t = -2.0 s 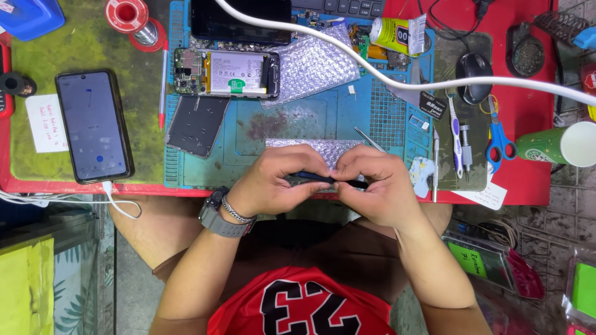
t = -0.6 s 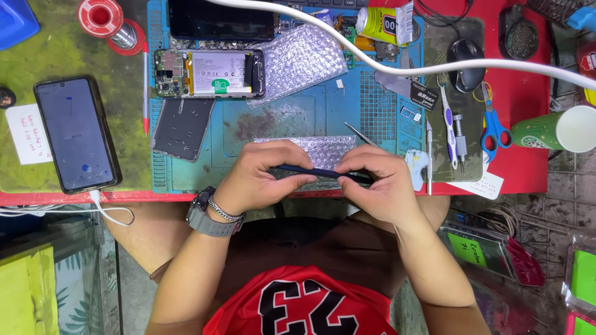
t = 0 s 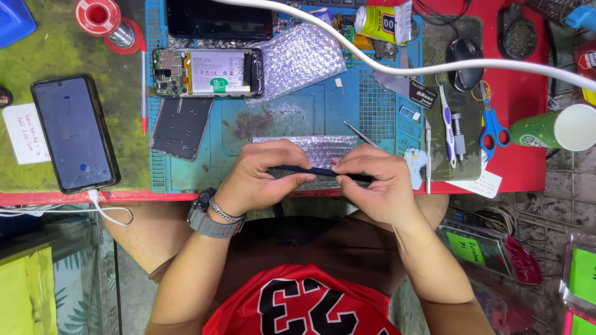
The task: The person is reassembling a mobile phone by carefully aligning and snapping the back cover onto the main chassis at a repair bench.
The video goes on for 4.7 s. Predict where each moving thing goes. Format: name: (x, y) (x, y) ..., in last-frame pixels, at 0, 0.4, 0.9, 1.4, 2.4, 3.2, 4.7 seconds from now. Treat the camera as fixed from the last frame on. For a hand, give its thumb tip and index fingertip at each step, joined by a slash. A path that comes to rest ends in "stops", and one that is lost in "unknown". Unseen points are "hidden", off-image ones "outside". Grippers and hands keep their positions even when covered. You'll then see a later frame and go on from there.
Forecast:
left hand: (312, 174)/(312, 171) (318, 176)/(322, 172) (317, 174)/(321, 171) (311, 172)/(314, 167) (306, 167)/(305, 162) (305, 167)/(295, 158) (314, 199)/(312, 182)
right hand: (335, 176)/(333, 173) (330, 176)/(328, 171) (328, 173)/(326, 171) (327, 170)/(321, 166) (348, 172)/(343, 168) (358, 180)/(357, 167) (340, 180)/(338, 186)

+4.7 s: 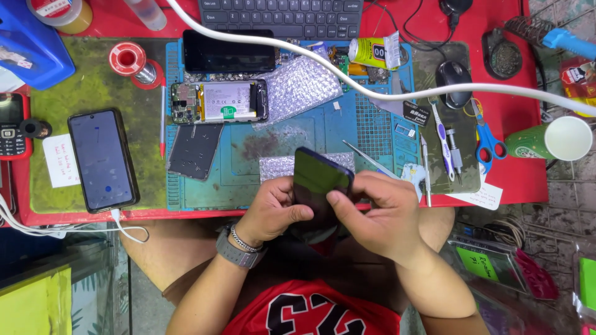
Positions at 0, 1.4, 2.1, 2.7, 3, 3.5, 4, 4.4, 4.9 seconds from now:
dark blue smartphone: (321, 191) (320, 164) (327, 155) (320, 156) (319, 156) (331, 162) (311, 190) (319, 203) (454, 208)
left hand: (317, 209)/(315, 194) (325, 188)/(315, 161) (329, 203)/(323, 153) (326, 186)/(317, 154) (323, 189)/(321, 163) (328, 219)/(321, 164) (302, 190)/(297, 177) (304, 181)/(302, 180) (404, 132)/(403, 136)
right hand: (338, 190)/(337, 195) (335, 196)/(332, 179) (343, 189)/(336, 164) (349, 195)/(329, 167) (350, 197)/(328, 175) (340, 211)/(338, 172) (319, 225)/(319, 203) (322, 220)/(321, 205) (450, 223)/(450, 213)

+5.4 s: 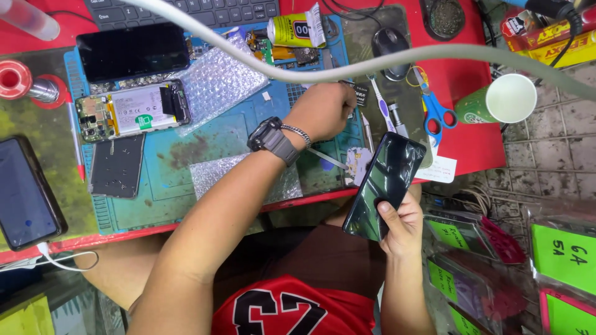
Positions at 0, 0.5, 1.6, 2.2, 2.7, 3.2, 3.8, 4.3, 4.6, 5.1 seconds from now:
dark blue smartphone: (384, 186) (384, 187) (287, 182) (283, 196) (258, 219) (248, 221) (255, 220) (230, 247) (230, 223) (238, 171)
small SIM card tray: hidden hidden (224, 179) (203, 193) (184, 214) (190, 212) (196, 209) (177, 220) (133, 217) outside
left hand: (348, 109)/(347, 113) (345, 114)/(352, 110) (233, 179)/(236, 171) (211, 193)/(220, 187) (195, 210)/(200, 199) (201, 200)/(200, 191) (184, 211)/(198, 191) (177, 227)/(186, 194) (133, 225)/(125, 191) outside
right hand: (383, 202)/(384, 192) (385, 201)/(385, 188) (285, 197)/(290, 193) (286, 215)/(283, 198) (261, 235)/(254, 211) (251, 240)/(246, 223) (256, 232)/(251, 217) (226, 263)/(222, 240) (235, 239)/(230, 209) (242, 185)/(237, 161)

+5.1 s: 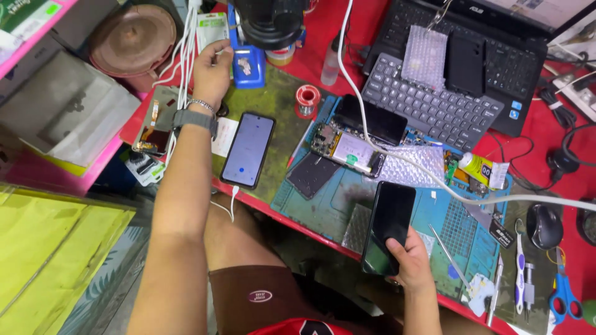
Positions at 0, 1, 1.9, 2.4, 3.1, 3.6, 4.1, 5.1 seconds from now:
dark blue smartphone: (388, 228) (385, 227) (384, 230) (384, 229) (361, 238) (364, 257) (359, 241) (364, 244)
small SIM card tray: (220, 52) hidden hidden (242, 54) stops
left hand: (230, 52)/(232, 45) (239, 58)/(243, 58) (241, 49)/(238, 67) (237, 69)/(240, 71) (366, 251)/(375, 222) (372, 271)/(376, 257) (371, 259)/(369, 233) (378, 267)/(373, 235)
right hand: (390, 240)/(388, 220) (386, 240)/(384, 220) (386, 241)/(384, 223) (384, 237)/(384, 222) (369, 264)/(395, 245) (388, 236)/(390, 234) (393, 270)/(393, 275) (387, 273)/(389, 278)

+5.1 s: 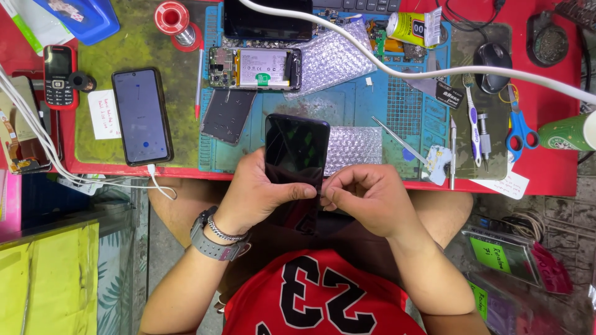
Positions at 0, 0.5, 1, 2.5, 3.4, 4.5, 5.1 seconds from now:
dark blue smartphone: (294, 174) (296, 179) (290, 187) (271, 243) (308, 138) stops
left hand: (315, 192)/(303, 159) (316, 198)/(309, 165) (312, 219)/(307, 192) (283, 239)/(303, 233) outside (55, 8)/(56, 5) outside/(63, 13)
right hand: (327, 194)/(329, 198) (326, 201)/(329, 203) (314, 211)/(317, 212) (320, 235)/(308, 222) (314, 167)/(309, 149) stops

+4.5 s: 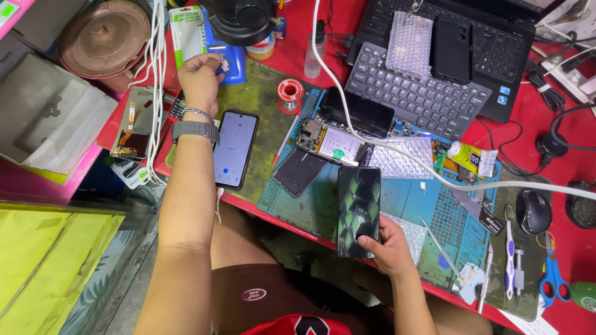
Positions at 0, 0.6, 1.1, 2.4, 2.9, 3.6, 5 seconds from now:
dark blue smartphone: (358, 212) (358, 213) (358, 213) (355, 270) (351, 256) (355, 252) (351, 269)
left hand: (216, 57)/(219, 56) (221, 45)/(220, 62) (219, 62)/(221, 65) (361, 293)/(369, 281) (362, 267)/(357, 243) (365, 267)/(358, 242) (355, 292)/(358, 259)
right hand: (358, 238)/(356, 221) (359, 240)/(356, 222) (354, 236)/(359, 218) (390, 255)/(389, 239) (403, 254)/(404, 254) (377, 271)/(379, 273) (369, 292)/(370, 294)

